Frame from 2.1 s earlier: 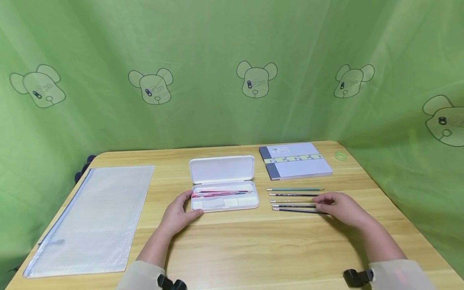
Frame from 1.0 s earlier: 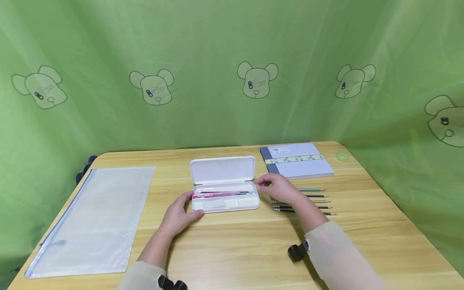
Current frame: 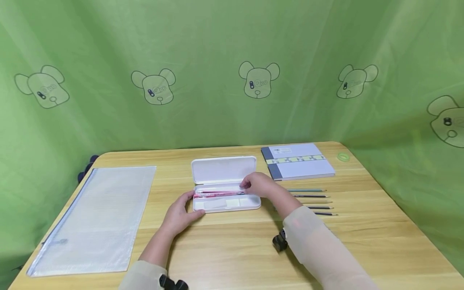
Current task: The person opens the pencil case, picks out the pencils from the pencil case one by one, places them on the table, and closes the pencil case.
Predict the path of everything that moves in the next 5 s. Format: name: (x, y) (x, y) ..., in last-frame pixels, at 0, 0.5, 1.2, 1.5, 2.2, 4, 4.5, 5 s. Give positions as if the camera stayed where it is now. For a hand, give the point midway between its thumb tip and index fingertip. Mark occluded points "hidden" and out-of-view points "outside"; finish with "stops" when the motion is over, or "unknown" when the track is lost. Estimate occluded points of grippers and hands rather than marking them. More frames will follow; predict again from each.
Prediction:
red striped pencil: (225, 192) (228, 189) (227, 189) (228, 185) (263, 186) (308, 216) stops
right hand: (254, 190) (253, 191) (253, 189) (256, 186) (289, 188) (337, 219) (320, 205) (288, 190)

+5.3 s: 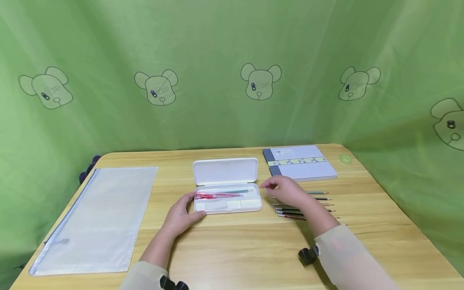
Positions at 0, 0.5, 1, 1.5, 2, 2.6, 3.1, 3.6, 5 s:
teal pencil: (225, 193) (225, 193) (225, 193) (225, 191) (225, 187) (231, 188) (253, 187) (285, 198) (310, 227)
right hand: (274, 188) (255, 186) (251, 190) (250, 190) (252, 187) (260, 189) (280, 189) (310, 201) (338, 227)

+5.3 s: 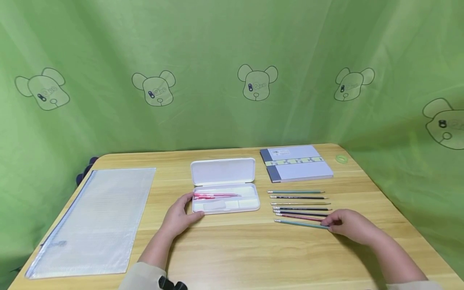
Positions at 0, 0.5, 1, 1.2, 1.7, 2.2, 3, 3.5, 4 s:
right hand: (335, 226) (328, 219) (307, 202) (297, 195) (275, 171) (265, 159) (266, 175) (266, 189) (265, 194)

